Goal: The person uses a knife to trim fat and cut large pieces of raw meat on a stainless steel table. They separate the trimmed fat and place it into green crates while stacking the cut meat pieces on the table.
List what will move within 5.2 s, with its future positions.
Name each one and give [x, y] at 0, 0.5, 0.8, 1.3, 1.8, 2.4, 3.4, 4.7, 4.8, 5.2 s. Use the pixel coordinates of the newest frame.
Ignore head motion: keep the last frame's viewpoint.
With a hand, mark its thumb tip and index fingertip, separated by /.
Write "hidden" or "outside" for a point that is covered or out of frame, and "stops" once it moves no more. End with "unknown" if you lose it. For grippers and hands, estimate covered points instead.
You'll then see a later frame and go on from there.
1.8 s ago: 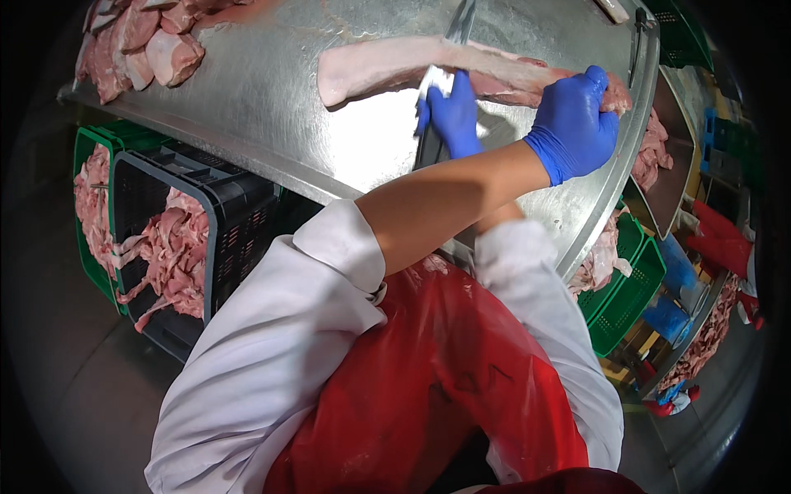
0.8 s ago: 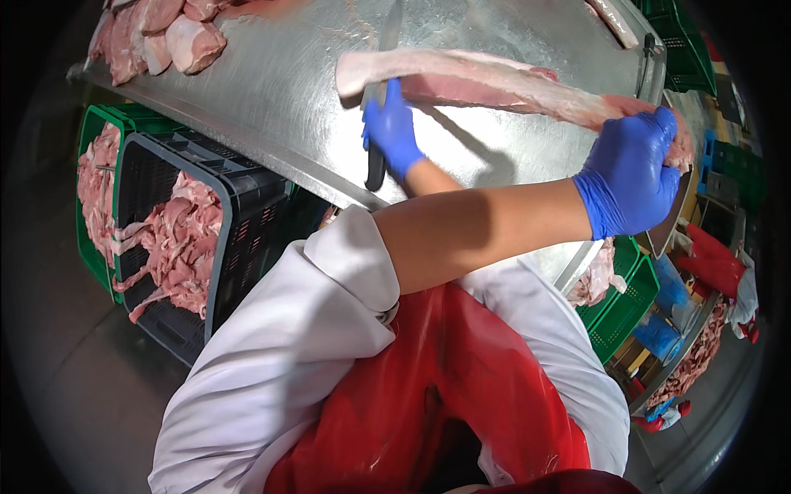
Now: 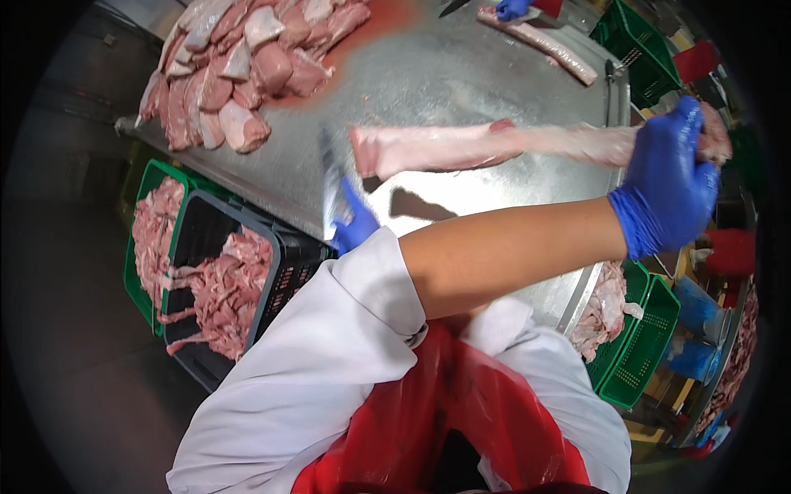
black-handled butcher knife: [331, 198] [478, 284] [512, 283] [478, 214] [572, 257] [553, 144] [638, 344] [598, 386] [600, 365] [586, 283]
long pork loin: [433, 148] [444, 149] [444, 149] [444, 149] [444, 149] [444, 149] [444, 149] [447, 160] [466, 181] [500, 199]
wide pink strip of pork fat: [550, 141] [638, 256] [562, 230] [578, 231] [568, 222] [568, 222] [567, 253] hidden hidden hidden
small pink meat scrap: hidden hidden hidden [470, 230] [220, 200] [225, 265] hidden hidden hidden hidden
left hand: [706, 155]/[705, 144] [471, 175]/[459, 171] [445, 229]/[442, 204] [462, 235]/[467, 230] [222, 204]/[233, 193] [230, 279]/[217, 266] [541, 265]/[544, 247] [504, 176]/[490, 148] [526, 202]/[512, 175] [562, 223]/[549, 201]
right hand: [343, 194]/[344, 173] [488, 305]/[483, 263] [513, 309]/[524, 273] [488, 245]/[484, 211] [560, 267]/[584, 253] [546, 147]/[567, 128] [640, 343]/[655, 341] [585, 387]/[605, 384] [587, 366]/[608, 362] [575, 287]/[600, 281]

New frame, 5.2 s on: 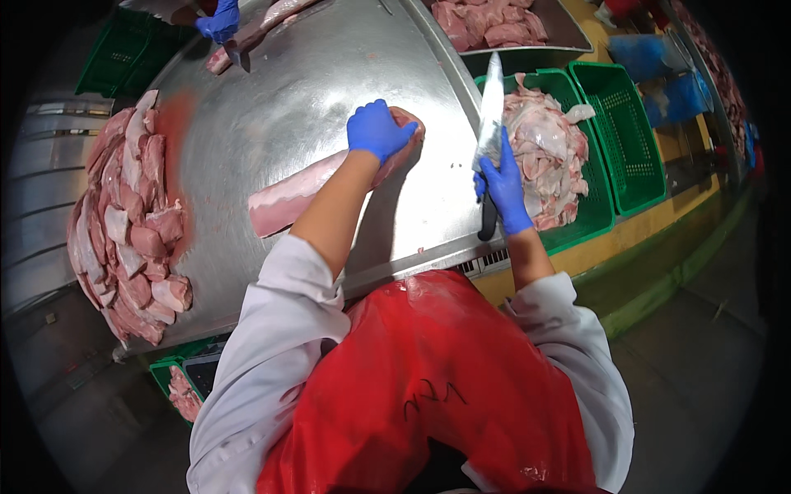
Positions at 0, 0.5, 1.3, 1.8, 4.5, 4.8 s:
black-handled butcher knife: [489, 146] [411, 123] [386, 135] [380, 214] [272, 287] [432, 255]
long pork loin: [331, 177] [327, 178] [347, 162] [319, 158] stops
long thin white strip of fat: hidden hidden [380, 106] [350, 114] hidden [377, 188]
left hand: [410, 126]/[384, 121] [385, 122]/[374, 125] [379, 102]/[375, 105] [368, 87]/[364, 90] unknown
right hand: [481, 161]/[503, 130] [408, 140]/[416, 99] [385, 164]/[384, 126] [378, 212]/[377, 169] [297, 287]/[259, 267] [457, 261]/[422, 236]

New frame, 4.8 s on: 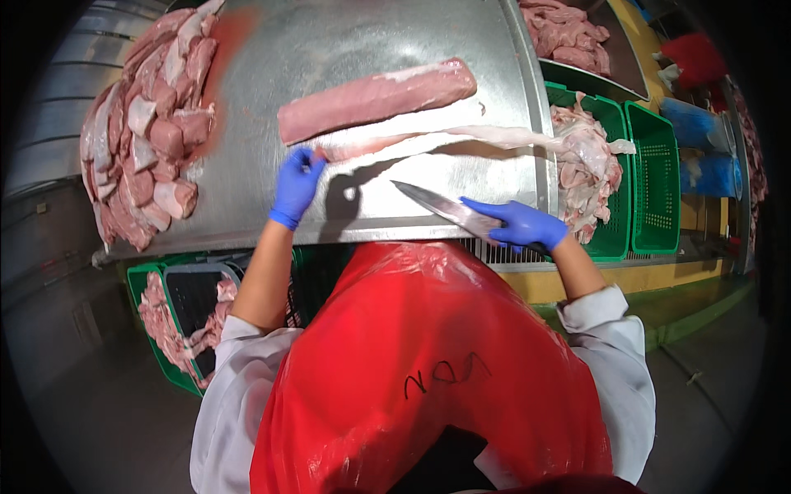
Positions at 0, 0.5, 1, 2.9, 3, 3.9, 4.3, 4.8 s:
black-handled butcher knife: [466, 219] [408, 188] [395, 183] [473, 73] [475, 78] [498, 127] [437, 108] [439, 137]
long pork loin: [377, 98] [377, 98] [377, 98] [402, 144] [403, 143] [410, 143] [396, 148] [391, 150]
long thin white strip of fat: [439, 137] [442, 159] [453, 154] hidden hidden hidden hidden hidden
small sliver of meat and fat: hidden [367, 183] [227, 170] hidden hidden hidden hidden hidden
left hand: [323, 158]/[314, 154] [368, 198]/[360, 196] [227, 191]/[220, 192] [380, 185]/[361, 164] [378, 183]/[360, 164] [423, 75]/[412, 76] [410, 77]/[406, 85] [406, 65]/[399, 66]
right hand: [488, 231]/[461, 198] [428, 201]/[403, 173] [424, 191]/[395, 167] [471, 77]/[474, 49] [470, 85]/[474, 58] [490, 127]/[509, 95] [433, 109]/[438, 82] [436, 135]/[435, 98]

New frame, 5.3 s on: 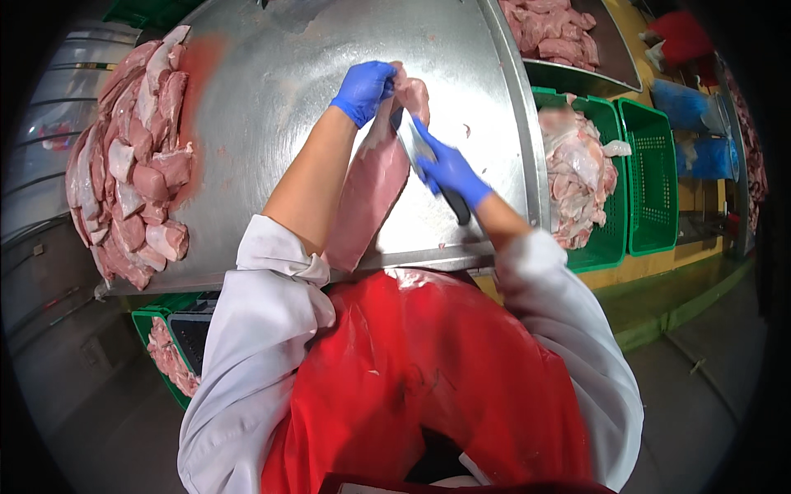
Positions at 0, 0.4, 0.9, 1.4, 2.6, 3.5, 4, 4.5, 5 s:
black-handled butcher knife: [424, 161] [423, 179] [372, 175] [442, 169] [514, 227] [525, 232] [442, 200] [442, 206] [415, 222]
long pork loin: [377, 173] [378, 186] [364, 190] [364, 190] [395, 96] outside hidden hidden hidden
thin flat meat trimming: [395, 89] [413, 99] [437, 144] [211, 384] hidden hidden hidden hidden hidden
left hand: [392, 68]/[401, 70] [415, 75]/[417, 79] [498, 92]/[492, 99] [219, 393]/[217, 389] [355, 64]/[364, 57] outside [198, 198]/[189, 206] [175, 223]/[160, 249] [177, 227]/[166, 246]
right hand: [422, 162]/[416, 125] [409, 175]/[407, 146] [384, 195]/[375, 158] [456, 191]/[443, 148] [520, 261]/[525, 217] [524, 261]/[538, 227] [465, 233]/[465, 189] [453, 243]/[456, 197] [428, 244]/[428, 201]

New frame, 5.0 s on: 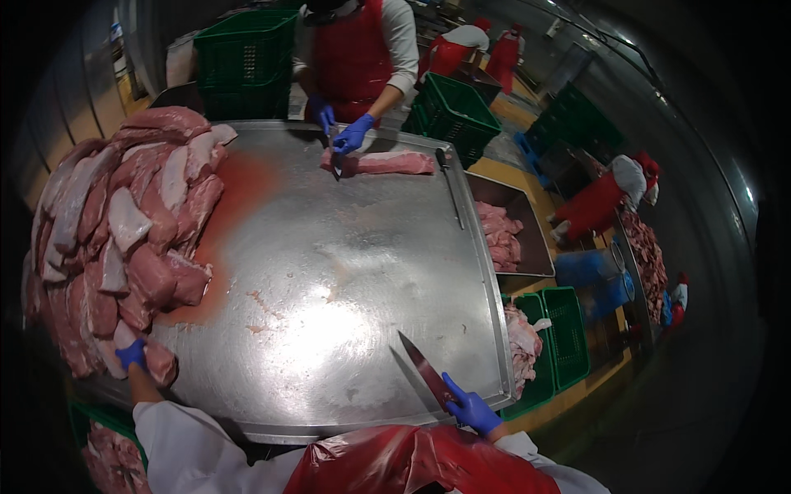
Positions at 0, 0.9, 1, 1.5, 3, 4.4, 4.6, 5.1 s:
black-handled butcher knife: [439, 388] [453, 370] [454, 360] [449, 360] [490, 355] [441, 289] stops
thick pork loin with fat cap: [142, 352] [147, 359] [147, 346] [160, 341] [377, 341] [389, 326] stops
left hand: [144, 339]/[120, 350] [152, 355]/[122, 359] [148, 334]/[124, 349] [163, 335]/[136, 353] [403, 403]/[365, 375] [414, 265]/[397, 252] [418, 265]/[402, 254] [418, 268]/[402, 256]
right hand: [449, 402]/[450, 373] [461, 398]/[465, 366] [459, 388]/[463, 356] [452, 378]/[452, 365] [493, 371]/[496, 345] [443, 280]/[447, 258] [440, 268]/[447, 248] [438, 279]/[442, 258]

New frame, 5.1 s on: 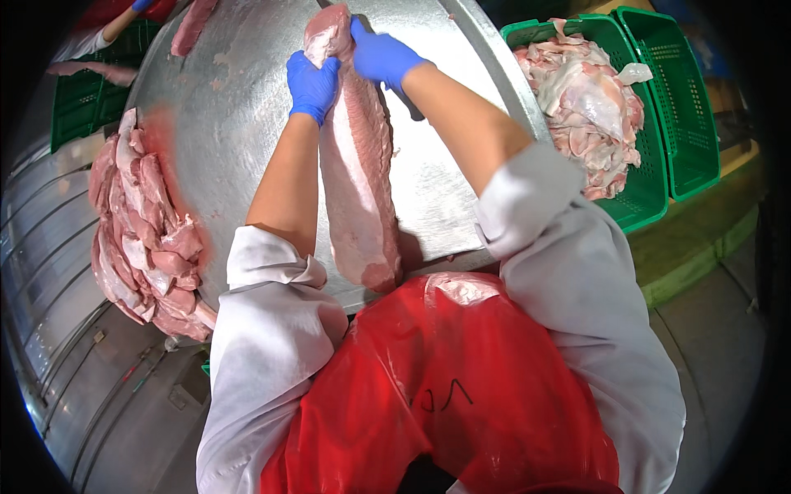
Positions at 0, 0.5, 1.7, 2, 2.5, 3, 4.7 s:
black-handled butcher knife: [377, 68] [406, 128] [403, 185] [383, 148] [416, 203] [488, 257] [580, 233]
thick pork loin with fat cap: [355, 151] [318, 163] [340, 151] [324, 121] [326, 134] [276, 104] [265, 147]
small oval piece of lean pork: hidden [384, 66] [376, 49] stops
left hand: [334, 61]/[309, 59] [274, 81]/[288, 77] [345, 146]/[295, 123] [319, 93]/[270, 81] [347, 147]/[321, 123] [309, 126]/[279, 107] [330, 134]/[328, 136]
right hand: [362, 61]/[358, 25] [417, 161]/[420, 109] [393, 176]/[381, 132] [373, 139]/[359, 96] [410, 199]/[396, 154] [503, 281]/[495, 232] [587, 260]/[597, 214]

